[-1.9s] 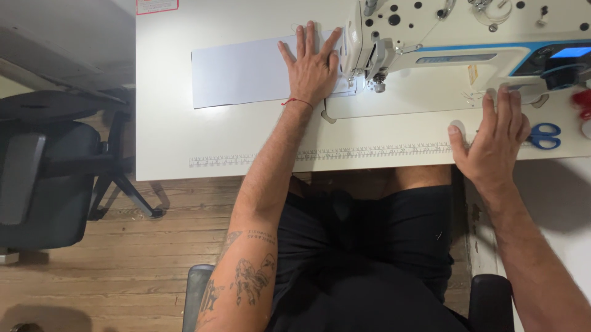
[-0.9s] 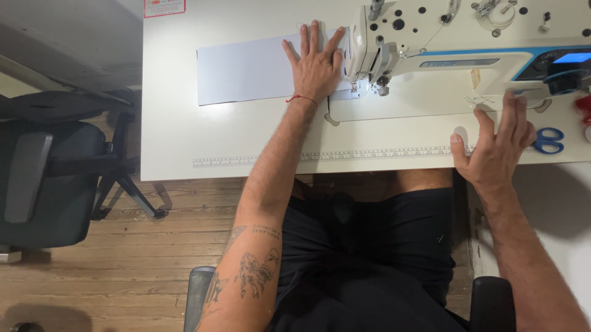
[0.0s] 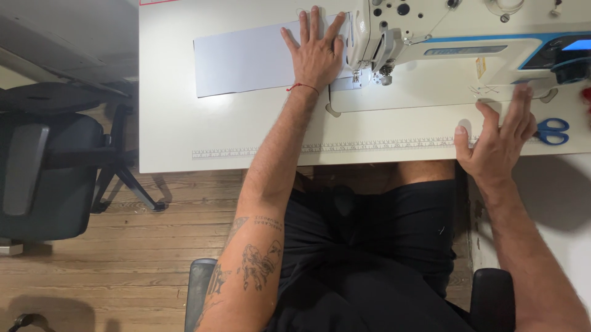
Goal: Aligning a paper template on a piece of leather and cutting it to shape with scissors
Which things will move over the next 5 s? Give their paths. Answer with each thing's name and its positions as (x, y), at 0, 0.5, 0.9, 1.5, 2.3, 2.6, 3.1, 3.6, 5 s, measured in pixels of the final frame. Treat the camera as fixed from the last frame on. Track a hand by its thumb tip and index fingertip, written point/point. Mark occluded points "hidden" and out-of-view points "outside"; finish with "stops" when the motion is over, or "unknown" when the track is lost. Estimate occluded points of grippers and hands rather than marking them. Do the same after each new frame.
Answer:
black and white sewn fabric strip: (273, 57) (273, 57) (271, 57) (274, 58) (272, 57) (269, 60) (258, 63) (219, 77) (245, 121)
blue-handled scissors: (542, 131) (542, 131) (542, 131) (542, 131) (542, 131) (542, 131) (542, 131) (530, 134) (471, 143)
left hand: (337, 39)/(342, 13) (335, 37)/(340, 12) (334, 37)/(339, 11) (335, 37)/(340, 11) (335, 37)/(339, 12) (334, 38)/(338, 13) (317, 33)/(315, 8) (266, 43)/(265, 20) (250, 67)/(220, 77)
right hand: (461, 125)/(481, 104) (462, 127)/(474, 111) (466, 128)/(471, 112) (452, 126)/(461, 114) (410, 142)/(435, 95) (413, 142)/(436, 95) (415, 143)/(435, 97) (548, 151)/(545, 127) (465, 162)/(475, 164)

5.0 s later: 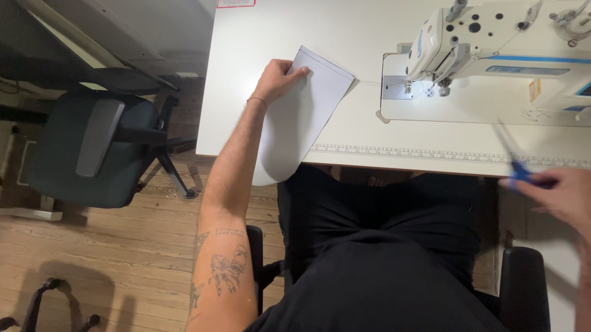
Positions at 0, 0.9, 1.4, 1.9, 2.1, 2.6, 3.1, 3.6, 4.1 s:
black and white sewn fabric strip: (295, 118) (299, 122) (288, 114) (289, 95) (314, 105) (401, 158) (418, 170) (431, 152) (422, 174)
blue-handled scissors: (515, 162) (339, 96) (338, 128) (507, 150) (517, 144) outside stops
left hand: (307, 69)/(281, 75) (304, 76)/(297, 86) (285, 66)/(275, 78) (280, 48)/(254, 70) (312, 69)/(285, 93) (367, 145)/(364, 162) (384, 173)/(368, 152) (447, 207)/(445, 187) (428, 203)/(409, 180)
right hand: (506, 181)/(516, 184) (343, 95)/(330, 122) (333, 135)/(333, 161) (503, 166)/(518, 163) (508, 156)/(522, 156) (444, 170)/(442, 156) (452, 163)/(465, 172) (436, 170)/(446, 167) (420, 176)/(427, 170)

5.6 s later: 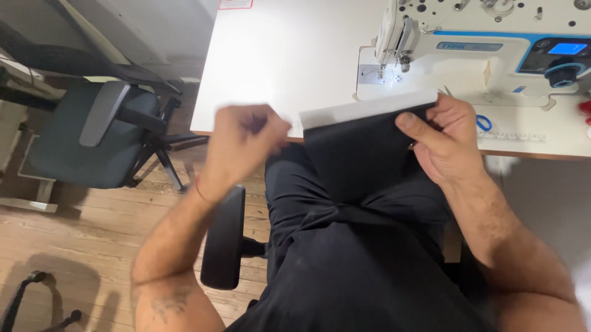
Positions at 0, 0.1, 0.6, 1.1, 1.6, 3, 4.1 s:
black and white sewn fabric strip: (365, 143) (360, 141) (347, 124) (364, 120) (366, 119) (366, 168) (370, 139)
left hand: (289, 119)/(288, 138) (304, 148)/(305, 127) (304, 106)/(296, 85) (334, 108)/(309, 77) (335, 106)/(312, 71) (368, 142)/(361, 105) (284, 125)/(277, 109)
right hand: (400, 118)/(402, 100) (398, 113)/(404, 86) (386, 112)/(395, 79) (404, 96)/(404, 89) (406, 97)/(411, 86) (361, 159)/(395, 156) (373, 127)/(381, 122)

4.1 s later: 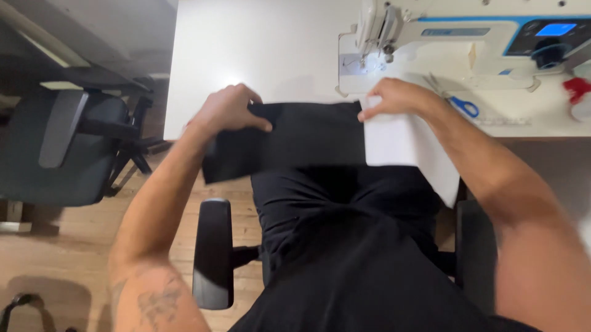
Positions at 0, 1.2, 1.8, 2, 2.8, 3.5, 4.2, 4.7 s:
black and white sewn fabric strip: (360, 136) (357, 120) (358, 118) (360, 117) (366, 103) (366, 91) stops
left hand: (268, 129)/(259, 110) (346, 129)/(360, 102) (347, 131)/(358, 104) (353, 126)/(358, 102) (362, 120)/(366, 83) (361, 109)/(365, 71) (360, 102)/(364, 67) (360, 101)/(364, 66)
right hand: (363, 121)/(371, 114) (461, 132)/(465, 126) (374, 140)/(385, 110) (383, 134)/(391, 106) (362, 122)/(364, 94) (362, 109)/(363, 84) (363, 105)/(363, 82) (364, 105)/(364, 82)

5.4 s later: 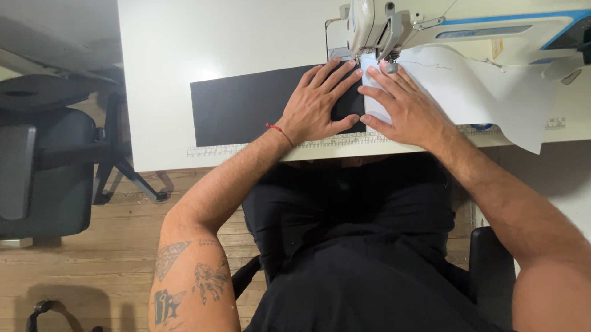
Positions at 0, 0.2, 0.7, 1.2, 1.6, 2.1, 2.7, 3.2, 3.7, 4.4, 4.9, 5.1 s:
left hand: (357, 115)/(361, 71) (357, 115)/(361, 71) (358, 115)/(361, 70) (353, 120)/(357, 80) (355, 120)/(351, 86) (364, 109)/(366, 80) (364, 107)/(365, 77) stops
right hand: (363, 120)/(360, 89) (363, 119)/(361, 89) (363, 119)/(361, 88) (377, 119)/(364, 108) (375, 139)/(367, 111) (374, 138)/(366, 111) (371, 137)/(367, 112) (374, 137)/(368, 109) (374, 137)/(369, 108) (505, 109)/(545, 78) (511, 112)/(531, 83) (425, 146)/(449, 102)

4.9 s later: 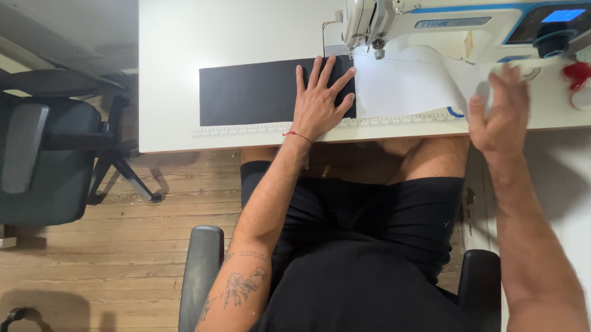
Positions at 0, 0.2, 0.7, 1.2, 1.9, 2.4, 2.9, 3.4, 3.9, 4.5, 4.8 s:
black and white sewn fabric strip: (356, 87) (355, 86) (356, 83) (355, 80) (354, 75) (354, 70) (353, 64) (352, 60) (352, 54) (351, 48) (350, 44)
left hand: (352, 95)/(354, 68) (352, 94)/(354, 67) (353, 92)/(353, 64) (351, 89)/(344, 56) (352, 84)/(347, 51) (352, 79)/(345, 47) (350, 74)/(344, 43) (350, 70)/(341, 38) (340, 58)/(339, 32) (342, 53)/(343, 30) (342, 51)/(345, 31)
right hand: (476, 97)/(491, 74) (404, 122)/(423, 82) (349, 142)/(356, 102) (348, 141)/(354, 99) (347, 137)/(353, 93) (346, 134)/(350, 90) (345, 128)/(348, 85) (345, 123)/(347, 80) (345, 118)/(348, 75) (354, 99)/(364, 70) (357, 93)/(370, 63)

